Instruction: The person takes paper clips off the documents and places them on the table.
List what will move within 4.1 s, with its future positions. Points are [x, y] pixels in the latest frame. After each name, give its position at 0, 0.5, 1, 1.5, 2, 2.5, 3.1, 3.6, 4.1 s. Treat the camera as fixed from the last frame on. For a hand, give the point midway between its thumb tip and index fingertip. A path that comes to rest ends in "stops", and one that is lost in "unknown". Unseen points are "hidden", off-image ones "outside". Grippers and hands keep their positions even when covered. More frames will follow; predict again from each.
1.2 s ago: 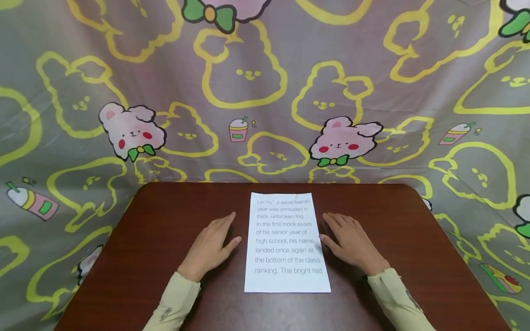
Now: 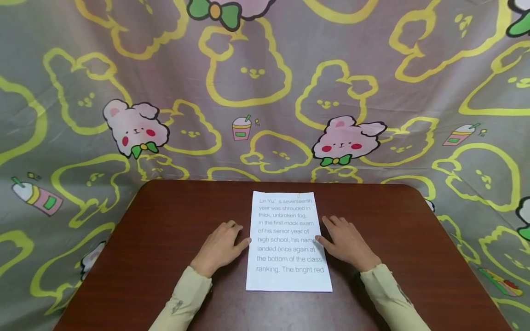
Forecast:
yellow paper clip: [299, 196] [299, 196] [299, 196] [299, 196] [301, 197] [302, 194] [300, 189] [300, 184] [302, 180]

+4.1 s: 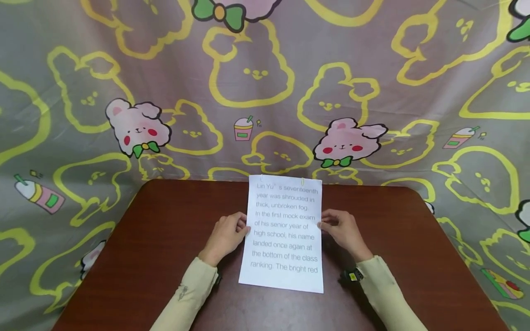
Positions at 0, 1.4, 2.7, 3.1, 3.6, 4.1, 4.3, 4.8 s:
yellow paper clip: [303, 181] [309, 172] [311, 173] [311, 174] [310, 172] [310, 174] [310, 175] hidden
right hand: [317, 222] [322, 217] [322, 203] [324, 189] [322, 176] [317, 170] [315, 172] [308, 176]

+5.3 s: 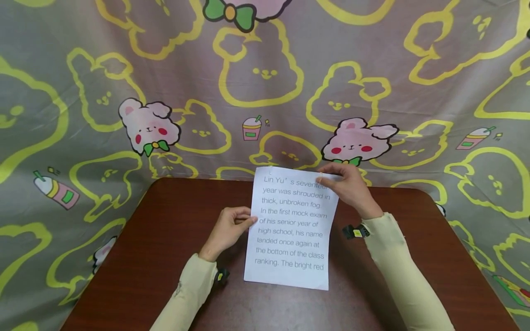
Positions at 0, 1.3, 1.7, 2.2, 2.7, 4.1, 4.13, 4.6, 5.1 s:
yellow paper clip: hidden [320, 172] [327, 167] [333, 163] [342, 168] [345, 199] [345, 200] [346, 211] [345, 224]
right hand: [316, 177] [318, 172] [323, 168] [330, 164] [340, 169] [343, 201] [343, 202] [344, 213] [346, 228]

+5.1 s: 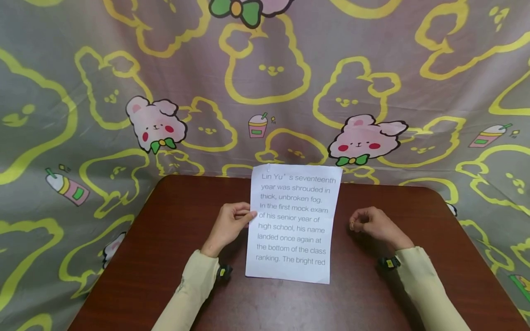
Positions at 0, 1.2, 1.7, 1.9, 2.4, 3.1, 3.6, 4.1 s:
right hand: [352, 227] [358, 229] [359, 230] [358, 226] [354, 206] [350, 183] [342, 173] [331, 167]

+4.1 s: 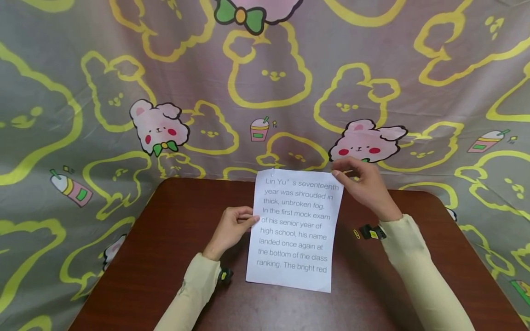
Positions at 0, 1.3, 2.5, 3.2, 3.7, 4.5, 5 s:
pink paper clip: [272, 173] [274, 174] [275, 174] [276, 175] [277, 172] [279, 168] [286, 163]
right hand: [332, 170] [297, 170] [273, 173] [272, 176] [273, 175] [276, 171] [281, 167]

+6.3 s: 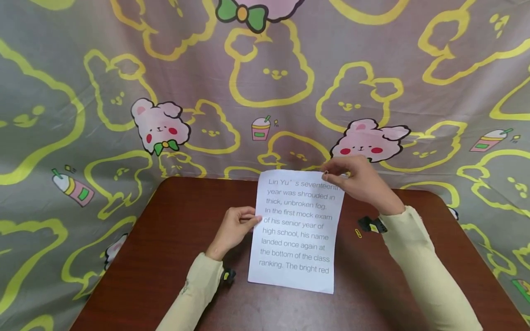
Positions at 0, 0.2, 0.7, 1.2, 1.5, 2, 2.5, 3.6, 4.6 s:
white printed document stack: [296, 230] [295, 230] [292, 228] [291, 229] [290, 229] [289, 231] [288, 234] [287, 241] [287, 245]
pink paper clip: [325, 173] [331, 176] [338, 186] [344, 198] [348, 205] [349, 213] [348, 220] [346, 234] [347, 235]
left hand: [261, 218] [261, 217] [259, 216] [258, 218] [258, 218] [258, 220] [257, 222] [257, 228] [251, 228]
right hand: [322, 177] [327, 179] [337, 188] [341, 199] [345, 206] [347, 214] [346, 223] [345, 236] [347, 236]

